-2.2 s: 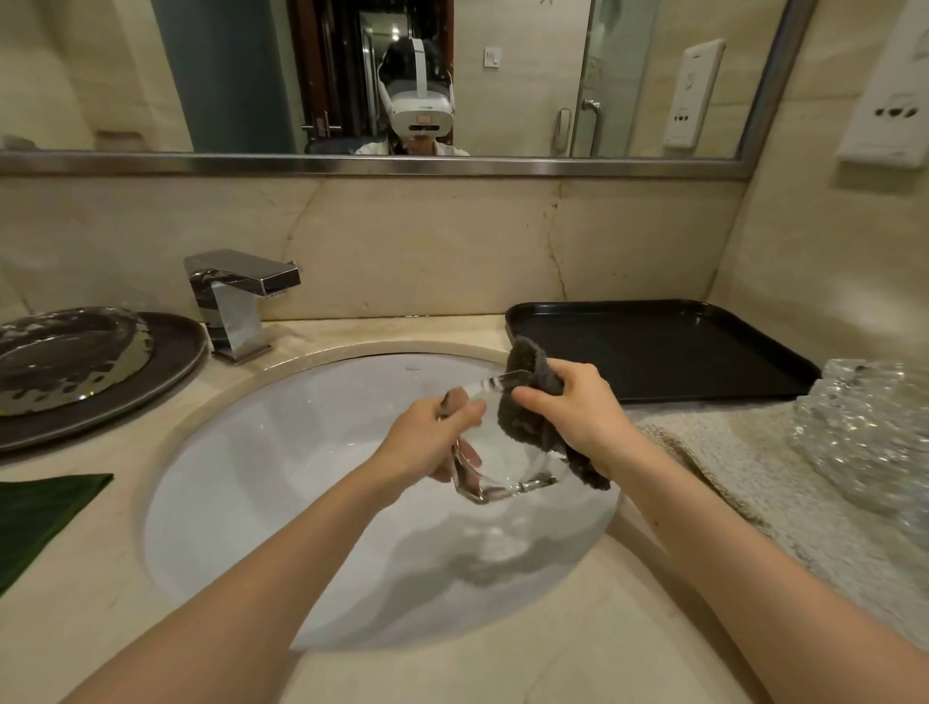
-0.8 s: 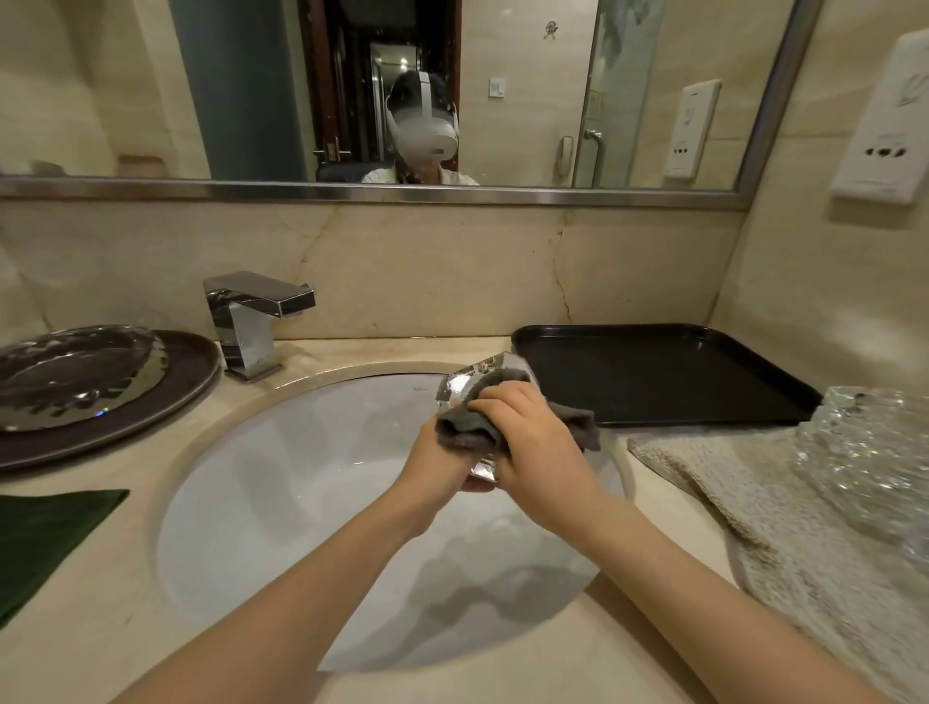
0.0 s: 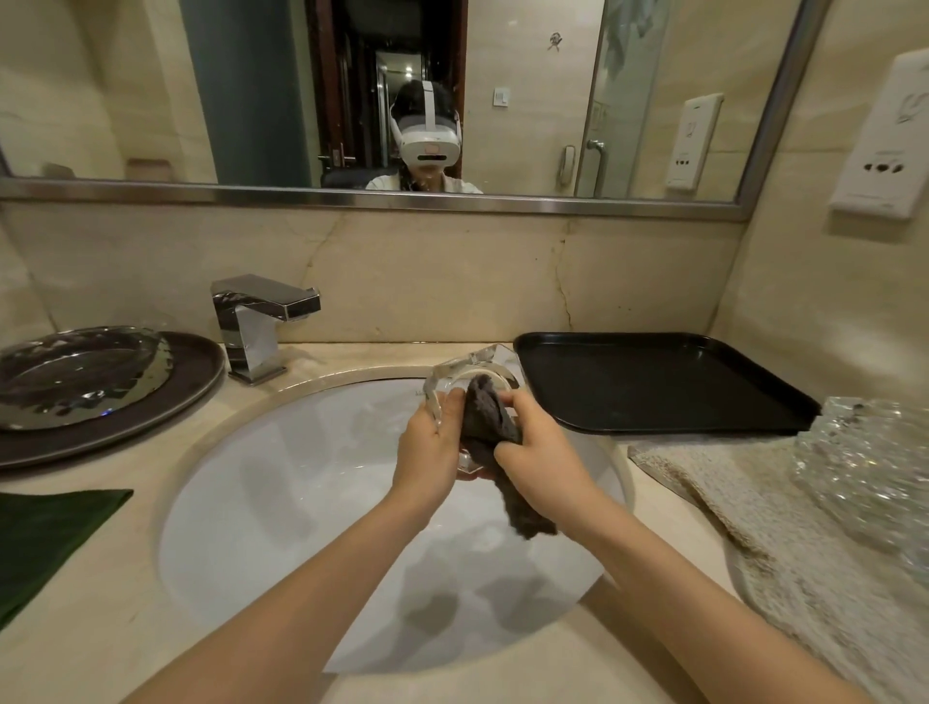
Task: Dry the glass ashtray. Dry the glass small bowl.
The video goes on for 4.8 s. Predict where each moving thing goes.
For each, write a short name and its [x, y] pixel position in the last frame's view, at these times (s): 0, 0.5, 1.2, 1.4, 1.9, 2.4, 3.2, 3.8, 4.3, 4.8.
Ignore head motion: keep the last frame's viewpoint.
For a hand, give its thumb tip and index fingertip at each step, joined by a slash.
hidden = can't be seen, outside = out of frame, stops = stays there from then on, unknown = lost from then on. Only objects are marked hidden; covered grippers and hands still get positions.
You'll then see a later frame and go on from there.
clear glass ashtray: [472, 406] [500, 409] [577, 308] [572, 330] [567, 355] stops
clear glass ashtray: [862, 431] [862, 431] [862, 431] [862, 431] [862, 431] [862, 431] [889, 430] [756, 376] [491, 400] [459, 427]
dark gray cloth: [501, 443] [572, 386] [659, 317] [640, 336] [633, 321] [624, 304] [888, 507] [864, 510] [567, 357] [481, 423]
left hand: [455, 380]/[469, 395] [473, 384]/[490, 414] [541, 305]/[543, 316] [546, 328]/[533, 336] [534, 346]/[526, 345] [555, 315]/[560, 317] [886, 407]/[855, 424] [717, 353]/[710, 343] [483, 428]/[472, 392] [460, 462]/[476, 406]
right hand: [485, 442]/[474, 399] [587, 395]/[568, 385] [587, 301]/[605, 309] [587, 327]/[603, 333] [577, 355]/[602, 353] [611, 285]/[614, 294] [905, 430]/[878, 451] [858, 436]/[848, 442] [569, 360]/[574, 313] [474, 465]/[441, 405]

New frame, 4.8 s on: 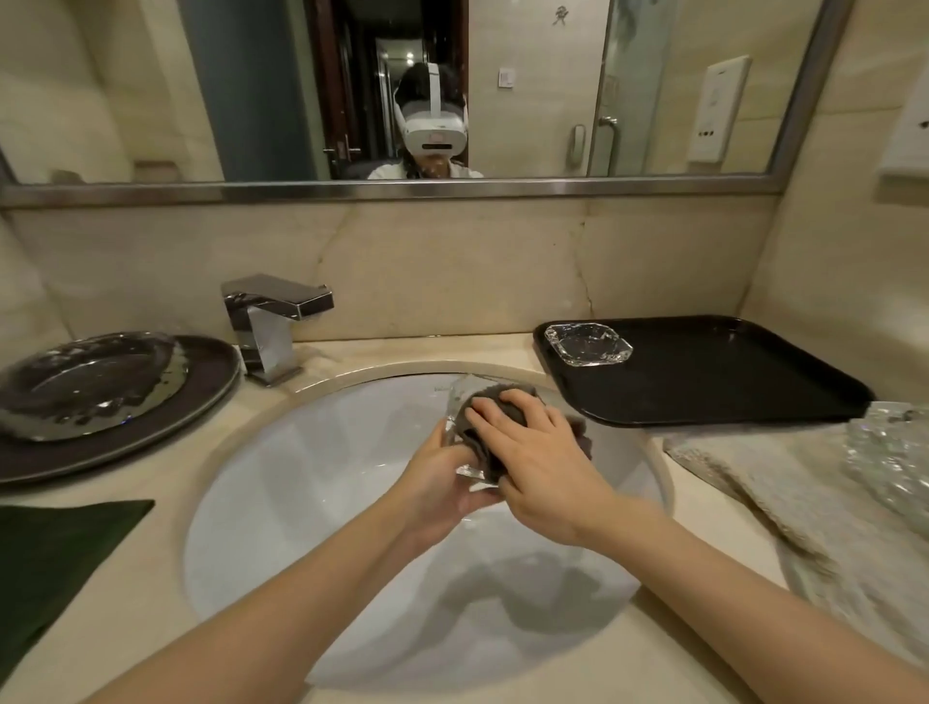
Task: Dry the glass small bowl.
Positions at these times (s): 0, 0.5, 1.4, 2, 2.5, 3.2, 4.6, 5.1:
clear glass ashtray: [483, 424] [489, 423] [483, 420] [517, 479] [474, 420] [480, 441] [459, 411] [480, 428]
dark gray cloth: [508, 421] [520, 451] [555, 405] [527, 425] [513, 437] [514, 422] [506, 434] [516, 454]
left hand: [487, 462]/[501, 402] [480, 468]/[495, 400] [463, 406]/[472, 388] [495, 437]/[512, 435] [462, 414]/[468, 415] [451, 405]/[462, 430] [431, 391]/[450, 417] [444, 390]/[451, 439]
right hand: [503, 466]/[464, 403] [519, 451]/[485, 429] [537, 421]/[520, 423] [521, 395]/[510, 416] [514, 405]/[503, 404] [518, 411]/[519, 398] [492, 403]/[494, 408] [527, 368]/[477, 404]

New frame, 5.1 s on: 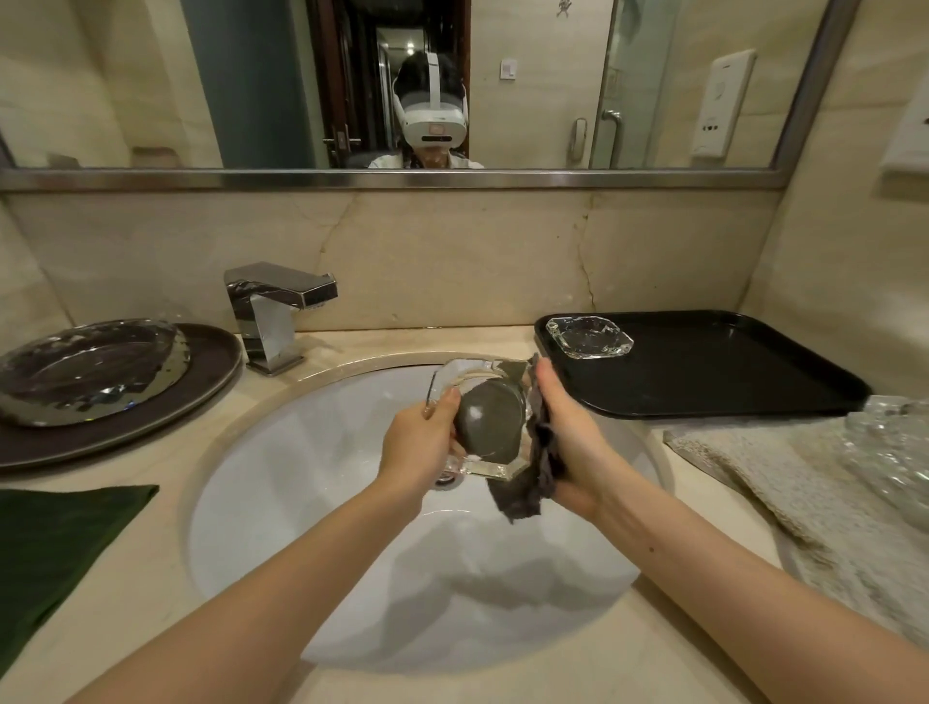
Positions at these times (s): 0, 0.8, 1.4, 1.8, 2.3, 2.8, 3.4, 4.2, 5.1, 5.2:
clear glass ashtray: [483, 418] [448, 393] [462, 418] [468, 416] [480, 422] [499, 443] [484, 417] [447, 418] [489, 360] [511, 337]
dark gray cloth: [520, 443] [486, 452] [497, 403] [503, 390] [496, 386] [510, 405] [525, 417] [472, 470] [591, 420] [609, 392]
left hand: [448, 380]/[454, 428] [412, 386]/[432, 409] [417, 350]/[483, 385] [468, 383]/[489, 366] [450, 356]/[508, 369] [500, 384]/[530, 394] [452, 351]/[486, 362] [422, 364]/[477, 369] [463, 316]/[506, 329] [487, 298]/[525, 311]
right hand: [532, 358]/[482, 393] [454, 414]/[441, 425] [513, 418]/[492, 378] [496, 376]/[502, 333] [498, 372]/[504, 324] [511, 363]/[492, 358] [499, 380]/[482, 393] [461, 447]/[440, 433] [532, 334]/[554, 371] [534, 327]/[564, 351]

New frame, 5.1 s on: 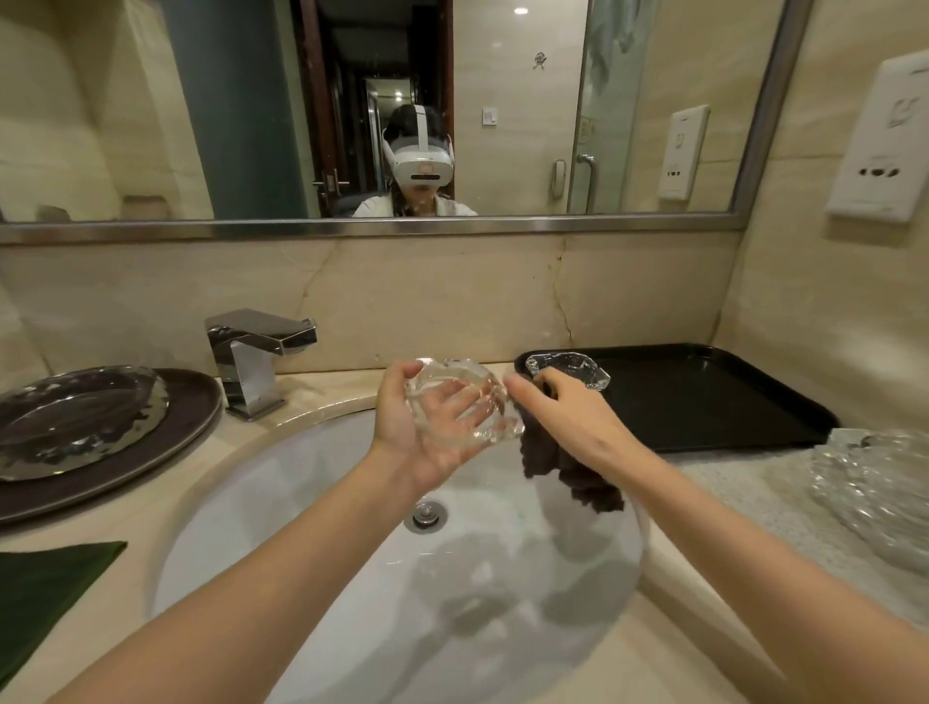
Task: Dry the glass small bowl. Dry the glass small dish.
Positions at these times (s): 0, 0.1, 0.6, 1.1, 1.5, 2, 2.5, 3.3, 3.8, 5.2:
clear glass ashtray: [463, 404] [485, 379] [581, 335] [568, 364] stops
clear glass ashtray: [859, 464] [859, 464] [859, 464] [859, 464] [859, 464] [859, 464] [872, 460] [764, 387] [532, 401] [435, 476]
dark gray cloth: [563, 462] [580, 432] [660, 350] [637, 376] [638, 376] [705, 362] [874, 536] [871, 543] [641, 385] [468, 481]
left hand: [435, 361]/[479, 372] [460, 343]/[498, 354] [560, 340]/[558, 339] [542, 353]/[529, 363] [545, 335]/[526, 358] [655, 331]/[667, 333] [878, 428]/[846, 450] [734, 379]/[739, 380] [526, 433]/[542, 384] [409, 436]/[423, 438]
right hand: [503, 377]/[526, 413] [506, 370]/[536, 393] [596, 325]/[616, 333] [582, 352]/[605, 360] [580, 343]/[613, 362] [685, 330]/[693, 358] [875, 449]/[855, 453] [839, 537]/[874, 476] [649, 378]/[651, 325] [497, 505]/[467, 501]

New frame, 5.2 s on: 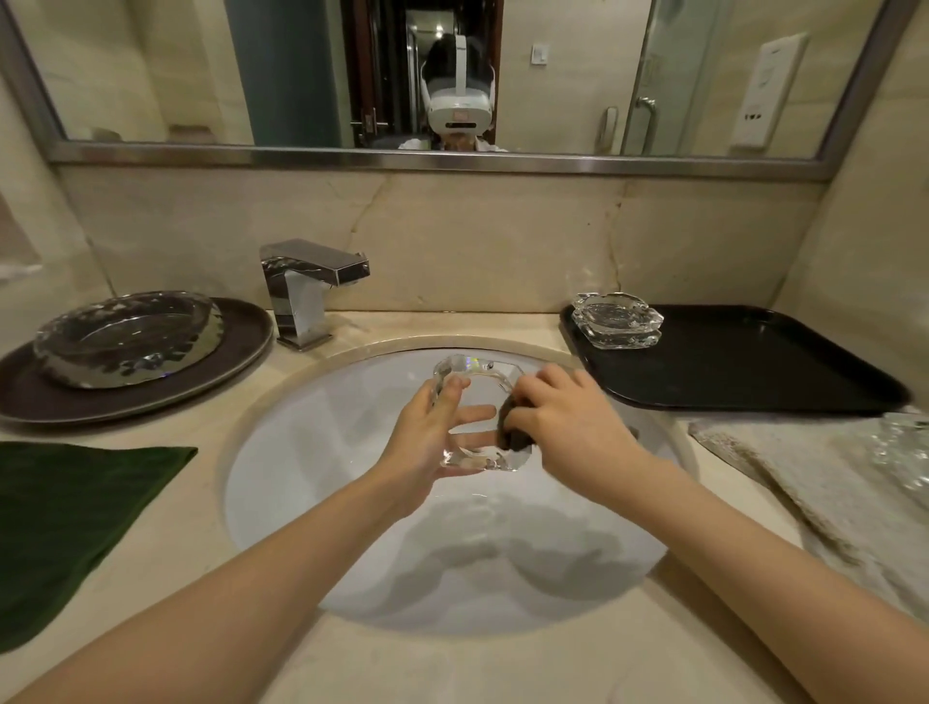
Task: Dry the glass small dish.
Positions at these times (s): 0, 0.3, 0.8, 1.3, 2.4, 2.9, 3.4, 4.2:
clear glass ashtray: [482, 414] [502, 426] [509, 459] [515, 431] [492, 401] [501, 464] [456, 381] [493, 431]
dark gray cloth: [515, 421] [557, 369] [472, 407] [574, 402] [521, 437] [540, 432] [494, 432] [500, 403]
left hand: [462, 371]/[475, 375] [496, 424]/[497, 390] [506, 443]/[529, 425] [489, 398]/[506, 389] [465, 370]/[478, 341] [493, 391]/[498, 408] [420, 351]/[434, 375] [490, 436]/[511, 423]
right hand: [542, 446]/[513, 439] [574, 363]/[545, 304] [478, 426]/[457, 394] [558, 360]/[547, 386] [497, 377]/[478, 386] [490, 410]/[503, 406] [503, 372]/[474, 381] [502, 387]/[487, 362]

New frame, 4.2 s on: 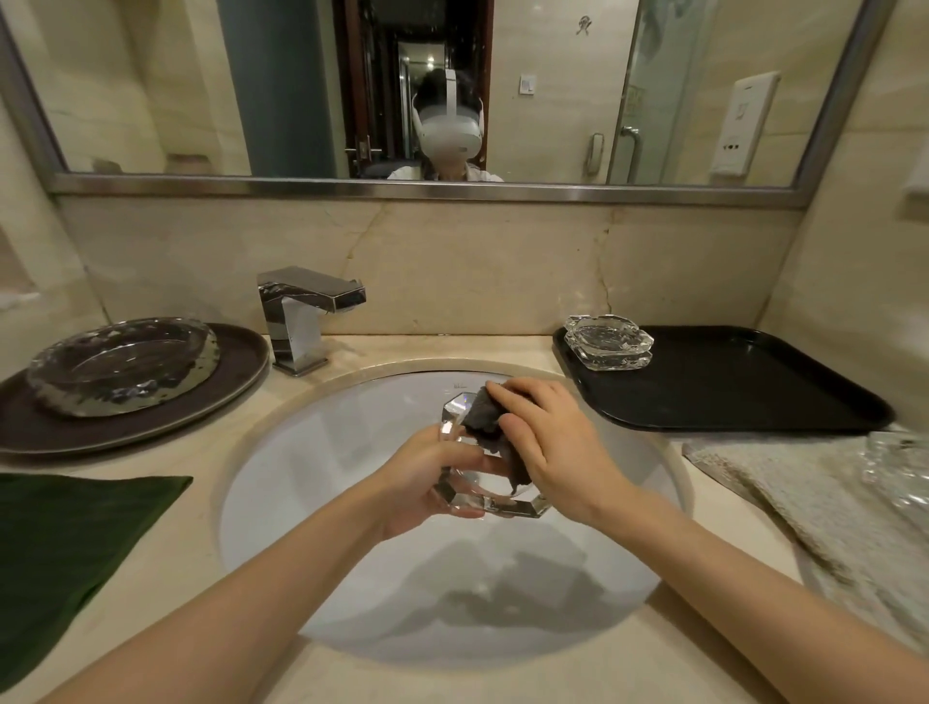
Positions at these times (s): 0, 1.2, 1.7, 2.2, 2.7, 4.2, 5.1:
clear glass ashtray: [491, 457] [499, 442] [504, 434] [513, 488] [484, 448] [469, 433] [486, 438]
dark gray cloth: [496, 428] [538, 438] [541, 436] [545, 453] [521, 458] [489, 443] [513, 421]
left hand: [488, 460]/[508, 448] [480, 430]/[485, 421] [479, 403]/[486, 428] [497, 451]/[503, 453] [471, 415]/[474, 426] [430, 380]/[452, 386] [460, 381]/[477, 388]
right hand: [499, 412]/[484, 386] [515, 396]/[530, 389] [526, 384]/[531, 395] [509, 414]/[512, 435] [503, 414]/[504, 408] [484, 471]/[444, 459] [525, 432]/[518, 442]

